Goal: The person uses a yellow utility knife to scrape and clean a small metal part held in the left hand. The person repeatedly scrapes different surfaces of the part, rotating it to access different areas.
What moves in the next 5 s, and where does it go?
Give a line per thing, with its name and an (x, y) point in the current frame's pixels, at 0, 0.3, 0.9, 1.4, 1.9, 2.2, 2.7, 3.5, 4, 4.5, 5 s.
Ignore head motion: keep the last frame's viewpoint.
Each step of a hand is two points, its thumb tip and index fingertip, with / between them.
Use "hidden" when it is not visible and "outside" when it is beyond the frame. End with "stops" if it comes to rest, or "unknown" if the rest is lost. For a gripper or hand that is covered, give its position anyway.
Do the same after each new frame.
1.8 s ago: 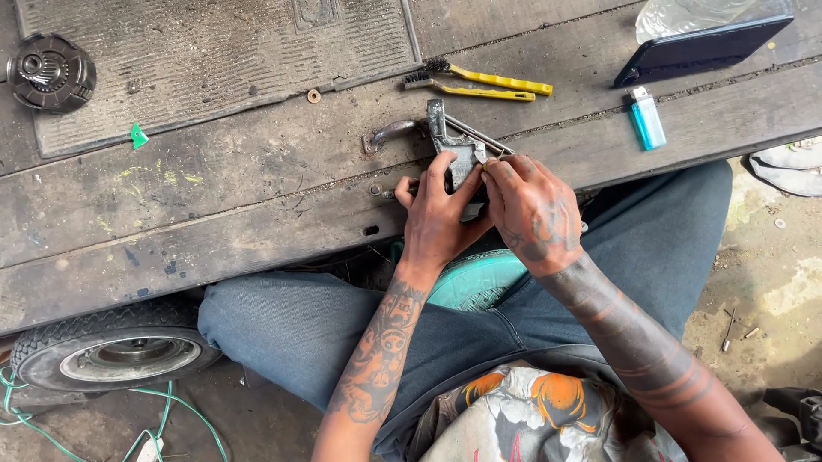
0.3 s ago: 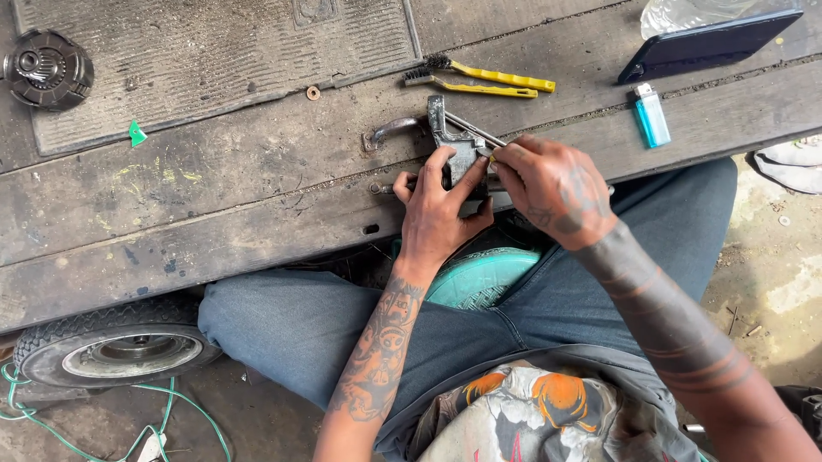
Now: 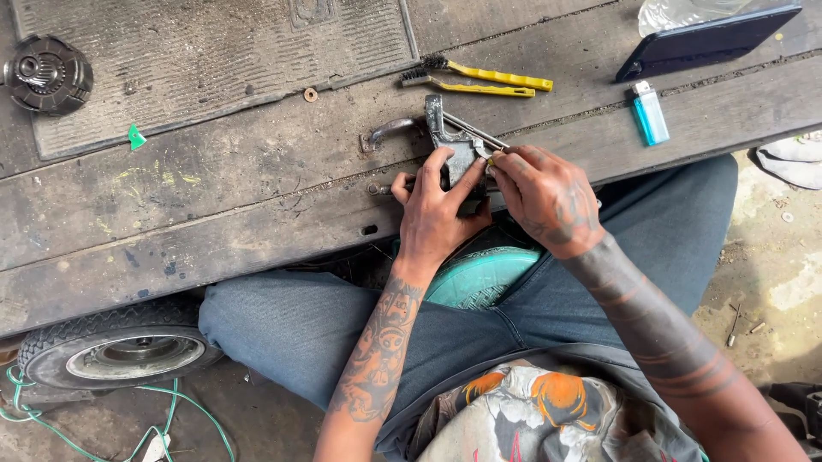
gray metal part with shaft: (459, 158) (458, 157) (458, 157) (457, 158) (459, 158) (458, 158) (460, 158) (461, 161) (465, 164) (451, 183) (434, 215)
yellow utility knife: (491, 163) (491, 162) (489, 162) (488, 163) (491, 165) (491, 161) (494, 163) (566, 173) (592, 197) (611, 211) (534, 204)
left hand: (493, 197)/(483, 160) (489, 195)/(484, 161) (492, 197)/(481, 161) (493, 196)/(480, 162) (496, 195)/(482, 161) (493, 195)/(484, 159) (494, 196)/(485, 159) (499, 192)/(470, 149) (485, 214)/(453, 160) (481, 228)/(441, 180) (464, 185)/(440, 172)
right hand: (491, 170)/(494, 166) (499, 169)/(502, 168) (494, 173)/(495, 168) (493, 170)/(498, 167) (495, 172)/(497, 168) (495, 170)/(500, 165) (499, 171)/(502, 167) (560, 178)/(566, 165) (598, 200)/(597, 188) (595, 208)/(609, 178) (530, 212)/(520, 184)

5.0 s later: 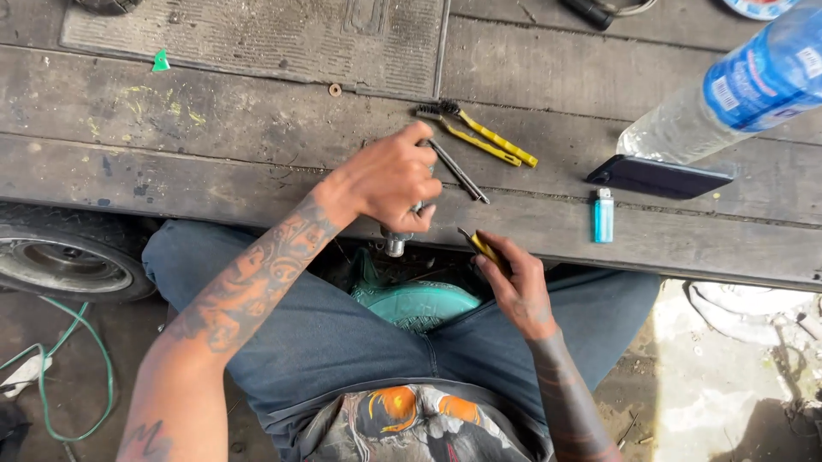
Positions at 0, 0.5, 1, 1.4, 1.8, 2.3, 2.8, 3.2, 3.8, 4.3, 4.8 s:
gray metal part with shaft: (399, 227) (418, 169) (423, 201) (423, 199) (425, 196) stops
yellow utility knife: (485, 250) (497, 227) (478, 227) (481, 230) (443, 227) (441, 223) (447, 224) (451, 225) stops
left hand: (433, 211)/(418, 194) (430, 223)/(466, 211) (429, 234)/(433, 188) (426, 231)/(435, 183) (426, 214)/(437, 174) (442, 212)/(445, 174) (435, 211)/(439, 175) stops
right hand: (480, 256)/(480, 229) (492, 230)/(490, 209) (480, 240)/(477, 208) (480, 240)/(476, 216) (451, 242)/(445, 222) (452, 234)/(445, 218) (458, 239)/(448, 219) (459, 240)/(448, 218) (459, 243)/(448, 222) stops

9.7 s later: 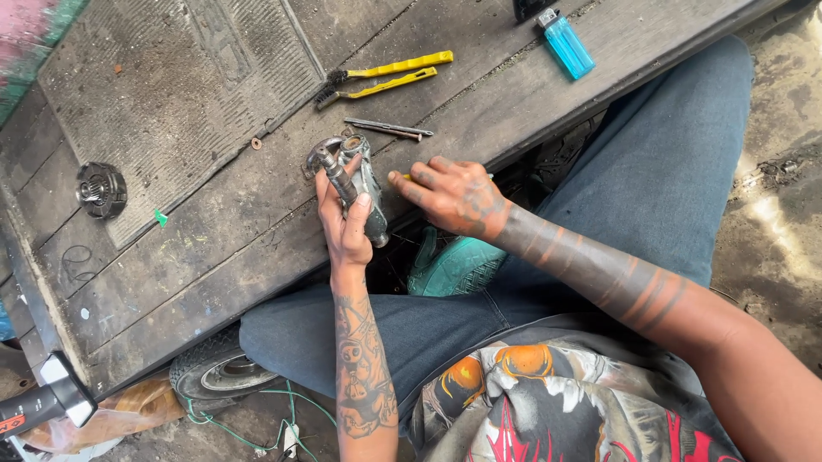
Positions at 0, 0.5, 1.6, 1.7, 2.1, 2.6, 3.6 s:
yellow utility knife: (408, 177) (409, 208) (418, 239) (419, 240) (420, 241) (418, 241) (412, 212)
right hand: (413, 189)/(400, 183) (413, 216)/(419, 211) (409, 213)/(398, 210) (409, 213)/(397, 210) (409, 213)/(398, 209) (410, 212)/(397, 209) (403, 219)/(405, 202)

